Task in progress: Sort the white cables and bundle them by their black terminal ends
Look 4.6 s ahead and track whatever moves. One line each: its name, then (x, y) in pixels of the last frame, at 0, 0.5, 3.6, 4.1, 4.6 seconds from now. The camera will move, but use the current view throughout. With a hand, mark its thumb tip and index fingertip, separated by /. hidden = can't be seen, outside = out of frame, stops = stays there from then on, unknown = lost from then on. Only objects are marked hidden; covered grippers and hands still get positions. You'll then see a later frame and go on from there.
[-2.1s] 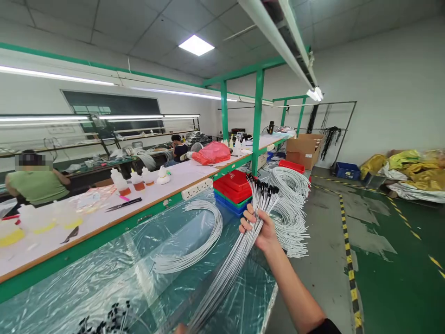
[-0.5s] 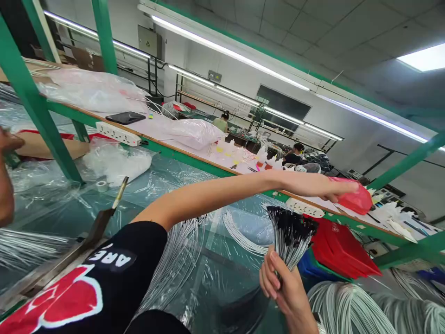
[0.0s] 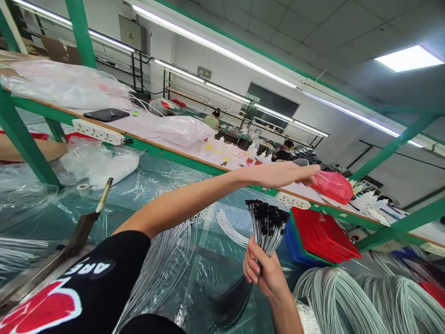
bundle of white cables with black terminals: (263, 252) (264, 254) hidden hidden (241, 260)
left hand: (321, 196)/(310, 210) (298, 192)/(290, 209) unknown

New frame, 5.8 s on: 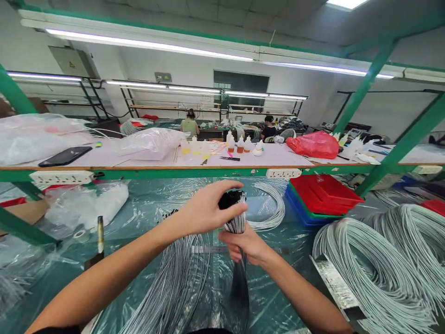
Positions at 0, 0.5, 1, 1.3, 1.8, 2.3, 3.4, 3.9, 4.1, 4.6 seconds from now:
bundle of white cables with black terminals: (238, 239) (238, 234) (236, 234) (235, 233) (237, 236) (239, 238) (244, 241) (242, 243) (240, 251) (244, 257)
left hand: (245, 204)/(244, 186) (240, 209)/(246, 186) (241, 211)/(248, 192) (240, 208)/(248, 193) (241, 211)/(250, 196) (233, 223)/(239, 174) (236, 227)/(240, 188) (224, 201)/(230, 193) (228, 207)/(218, 212) (227, 216)/(219, 220)
right hand: (215, 237)/(226, 235) (213, 228)/(221, 226) (213, 226)/(222, 226) (213, 225)/(223, 228) (214, 227)/(222, 230) (218, 230)/(228, 232) (226, 236)/(235, 244) (222, 240)/(234, 248) (217, 254)/(234, 264) (221, 257)/(237, 272)

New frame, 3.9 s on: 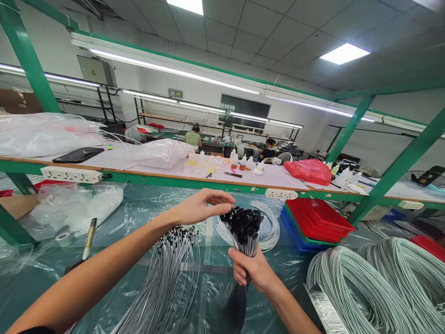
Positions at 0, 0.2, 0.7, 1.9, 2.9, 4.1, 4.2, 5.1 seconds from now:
bundle of white cables with black terminals: (245, 255) (243, 263) (246, 270) (242, 265) (247, 259) (249, 257) (249, 257) (241, 262)
left hand: (234, 211)/(238, 205) (236, 218)/(225, 222) (236, 226)/(226, 230) (232, 217)/(229, 220) (236, 215)/(247, 214) (235, 204)/(244, 198) (239, 208)/(247, 198) (252, 210)/(255, 210)
right hand: (228, 250)/(236, 260) (222, 263)/(236, 277) (225, 267)/(237, 286) (221, 263)/(235, 281) (229, 257)/(238, 276) (232, 252)/(240, 269) (230, 254)/(239, 269) (223, 261)/(233, 274)

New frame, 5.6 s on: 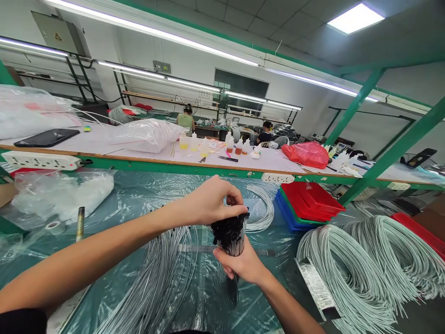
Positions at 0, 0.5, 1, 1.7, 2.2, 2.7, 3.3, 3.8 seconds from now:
bundle of white cables with black terminals: (232, 250) (235, 250) (237, 249) (275, 244) (260, 248) (114, 297) outside (66, 327)
left hand: (249, 212)/(242, 214) (252, 217)/(260, 199) (251, 232)/(269, 209) (248, 275)/(238, 275) (179, 289)/(178, 291) unknown
right hand: (210, 251)/(226, 260) (212, 251)/(226, 261) (213, 251)/(221, 256) (271, 203)/(282, 223) unknown

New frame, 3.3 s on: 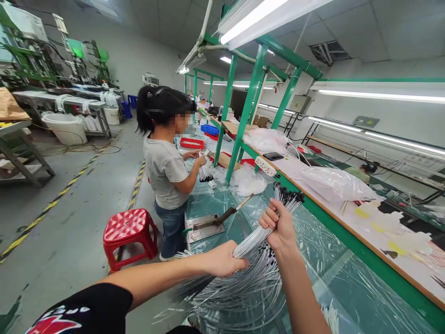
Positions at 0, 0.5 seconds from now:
right hand: (270, 198)/(276, 211) (273, 208)/(263, 211)

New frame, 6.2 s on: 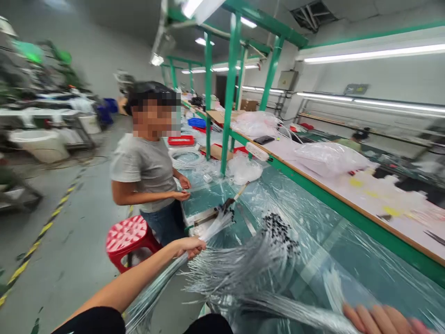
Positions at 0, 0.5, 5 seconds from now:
bundle of white cables with black terminals: (310, 281) (369, 328) outside
smaller bundle of white cables with black terminals: (182, 258) (206, 237) (204, 250)
left hand: (206, 248)/(197, 249) (220, 236)/(208, 237) (225, 254)/(210, 250)

